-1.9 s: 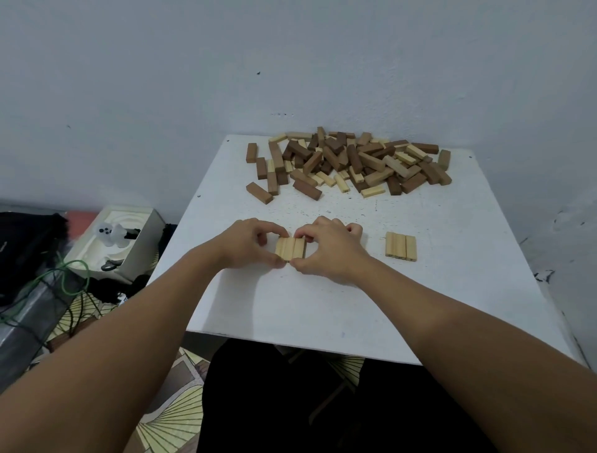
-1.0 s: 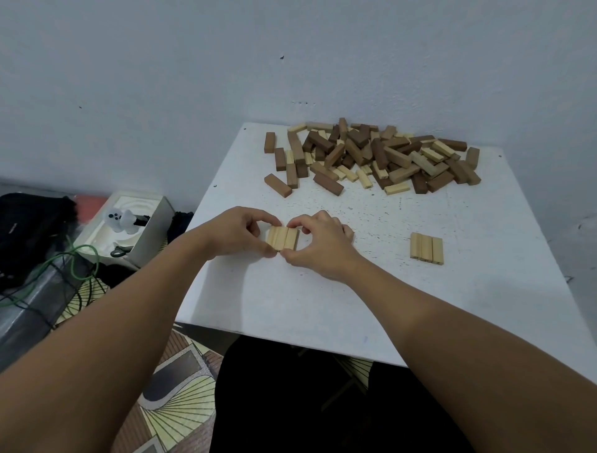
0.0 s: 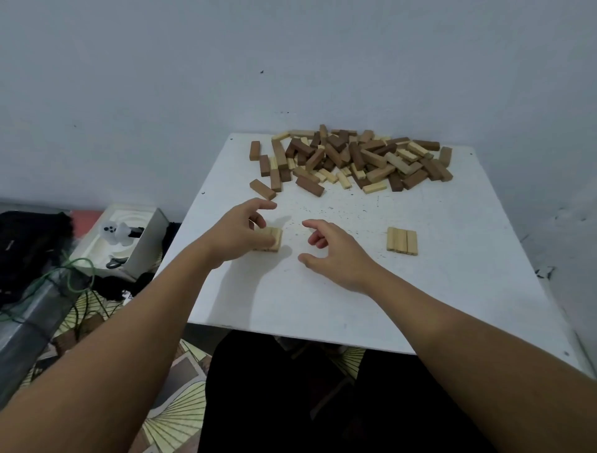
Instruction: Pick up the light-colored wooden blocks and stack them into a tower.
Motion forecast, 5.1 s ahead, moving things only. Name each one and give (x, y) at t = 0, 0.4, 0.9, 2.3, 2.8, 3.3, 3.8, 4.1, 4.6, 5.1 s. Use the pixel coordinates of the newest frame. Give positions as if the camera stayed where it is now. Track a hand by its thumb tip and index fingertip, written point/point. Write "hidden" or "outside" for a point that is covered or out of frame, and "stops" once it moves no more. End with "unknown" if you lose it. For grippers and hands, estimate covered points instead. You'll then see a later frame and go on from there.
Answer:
row of three light wooden blocks: (402, 241) (398, 241) (400, 241) (389, 249) stops
left hand: (274, 239)/(276, 207) (368, 241)/(364, 226) (396, 249)/(390, 234) (385, 264)/(375, 243) (385, 261)/(374, 257) (382, 260)/(370, 233) (383, 260)/(374, 247) stops
right hand: (301, 255)/(305, 223) (386, 247)/(389, 225) (414, 248)/(415, 227) (405, 253)/(406, 245) (399, 261)/(405, 244) (400, 257)/(404, 243) (398, 260)/(407, 253) (398, 261)/(408, 256) (398, 260)/(407, 253) (397, 259)/(403, 247)

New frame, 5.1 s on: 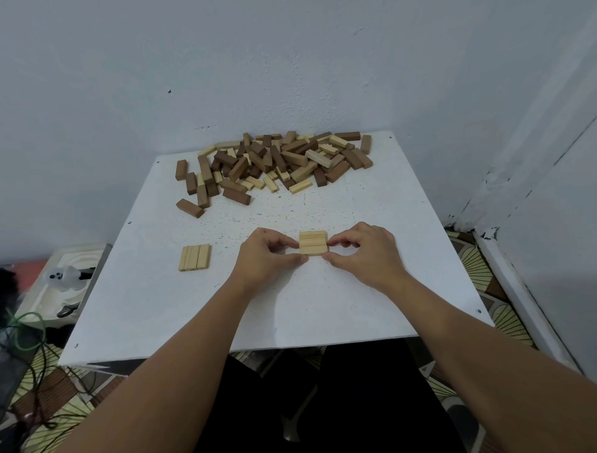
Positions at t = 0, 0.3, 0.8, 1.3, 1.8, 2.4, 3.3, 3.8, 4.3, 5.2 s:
row of three light wooden blocks: (313, 243) (314, 243) (314, 243) (314, 244) (238, 240) (188, 253) stops
left hand: (306, 257)/(298, 244) (306, 256)/(299, 243) (308, 257)/(298, 222) (307, 255)/(305, 231) (232, 254)/(230, 224) (183, 268)/(183, 243) (183, 269)/(182, 243) (181, 269)/(180, 243) (133, 231)/(150, 229) (129, 233)/(161, 232)
right hand: (321, 252)/(328, 240) (322, 252)/(329, 240) (323, 250)/(328, 214) (324, 251)/(322, 226) (248, 252)/(245, 225) (199, 266)/(197, 240) (199, 267)/(200, 239) (196, 266)/(199, 237) (198, 242)/(210, 220) unknown

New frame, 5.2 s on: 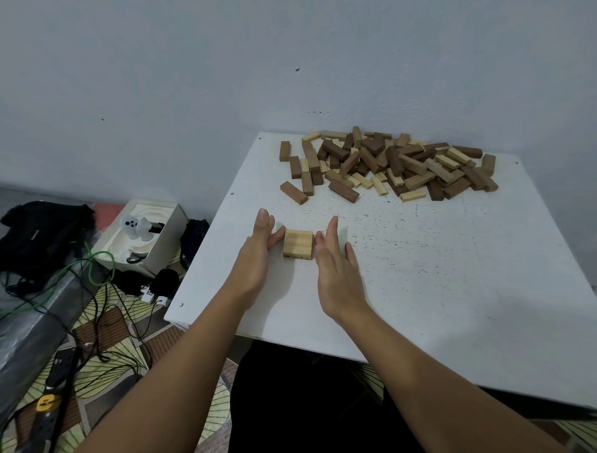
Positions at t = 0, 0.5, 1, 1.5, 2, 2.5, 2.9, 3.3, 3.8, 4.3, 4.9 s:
left hand: (261, 209)/(273, 212) (260, 235)/(269, 222) (267, 243)/(282, 236) (267, 246)/(285, 236) (287, 257)/(279, 236) (286, 250)/(278, 235) (287, 251)/(279, 235) (286, 250)/(279, 234) (260, 220)/(266, 209) (385, 203)/(379, 187) (403, 202)/(401, 176)

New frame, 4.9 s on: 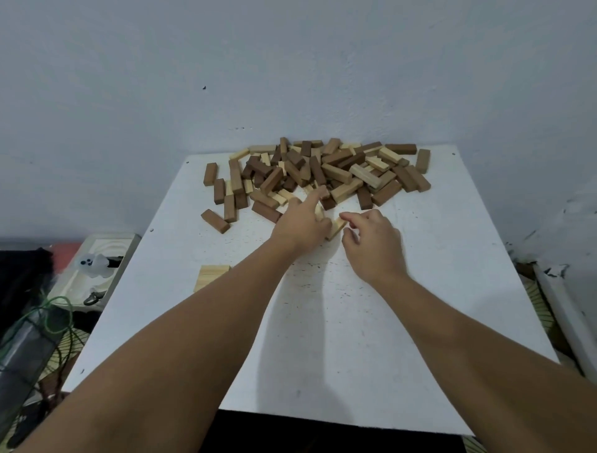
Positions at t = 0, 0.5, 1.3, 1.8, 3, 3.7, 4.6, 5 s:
row of three light wooden blocks: hidden (325, 221) (324, 224) (329, 252) (330, 297) (231, 275) (207, 275) (208, 277)
left hand: (327, 217)/(324, 188) (318, 227)/(322, 219) (325, 235)/(321, 211) (329, 268)/(329, 234) (330, 316)/(328, 278) (228, 294)/(231, 256) (204, 291)/(208, 256) (204, 292)/(209, 258)
right hand: (349, 229)/(342, 215) (339, 228)/(341, 212) (336, 234)/(336, 211) (339, 260)/(335, 236) (331, 312)/(336, 276) (227, 294)/(234, 256) (208, 293)/(212, 262) (205, 296)/(215, 263)

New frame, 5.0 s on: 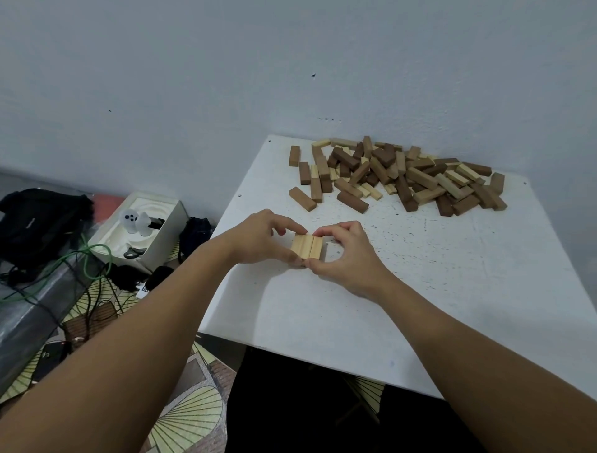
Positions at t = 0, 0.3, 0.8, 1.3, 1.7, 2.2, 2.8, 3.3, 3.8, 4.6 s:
light wooden block: (372, 191) (372, 191) (372, 191) (372, 191) (372, 191) (372, 191) (378, 188) (400, 208) stops
light wooden block: (362, 191) (362, 191) (362, 191) (362, 191) (362, 191) (365, 190) (363, 188) (384, 200) (377, 207) (383, 204)
medium brown wooden block: (348, 189) (348, 189) (348, 189) (348, 189) (348, 189) (348, 189) (357, 191) (372, 199) (365, 200) (352, 209)
left hand: (304, 259)/(308, 230) (296, 267)/(298, 224) (296, 265)/(300, 234) (283, 263)/(290, 221) (351, 196)/(350, 195) (377, 212)/(359, 180) (369, 212)/(372, 187) (365, 218)/(389, 203) (357, 213)/(374, 201) (357, 191)/(346, 188)
right hand: (307, 263)/(313, 235) (306, 266)/(318, 226) (308, 264)/(315, 234) (317, 242)/(321, 220) (397, 223)/(390, 214) (410, 226)/(392, 185) (405, 217)/(391, 180) (412, 223)/(401, 217) (406, 224)/(390, 205) (405, 225)/(389, 200)

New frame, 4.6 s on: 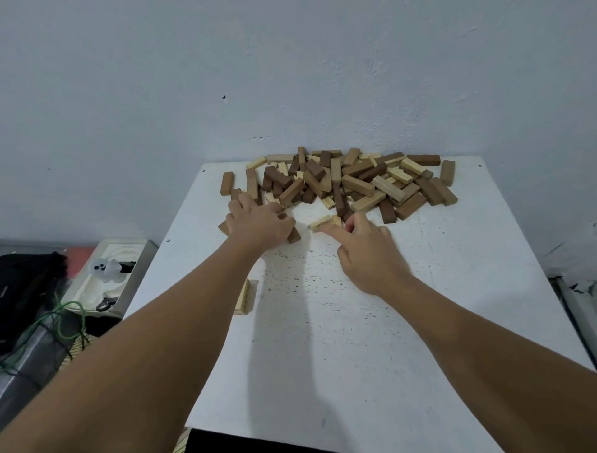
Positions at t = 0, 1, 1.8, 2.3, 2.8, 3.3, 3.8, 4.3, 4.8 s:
light wooden block: (337, 221) (339, 231) (338, 221) (337, 221) (340, 239) (362, 292) (365, 299) stops
light wooden block: (320, 222) (326, 227) (331, 233) (332, 230) (338, 249) (352, 306) (340, 306) (349, 304) (347, 303)
light wooden block: hidden (315, 225) (322, 231) (318, 230) (328, 240) (341, 292) (340, 283) (346, 288) (338, 298)
left hand: (287, 215)/(280, 211) (290, 224)/(290, 213) (334, 248)/(320, 228) (332, 237)/(326, 221) (332, 253)/(332, 250) (341, 313)/(342, 315) (342, 323)/(329, 272) (346, 317)/(337, 264) (339, 311)/(347, 278)
right hand: (344, 243)/(322, 218) (345, 241)/(336, 215) (345, 233)/(338, 215) (342, 235)/(339, 213) (346, 253)/(344, 234) (371, 309)/(365, 289) (372, 308)/(368, 287) (370, 311)/(365, 280) (356, 322)/(355, 290)

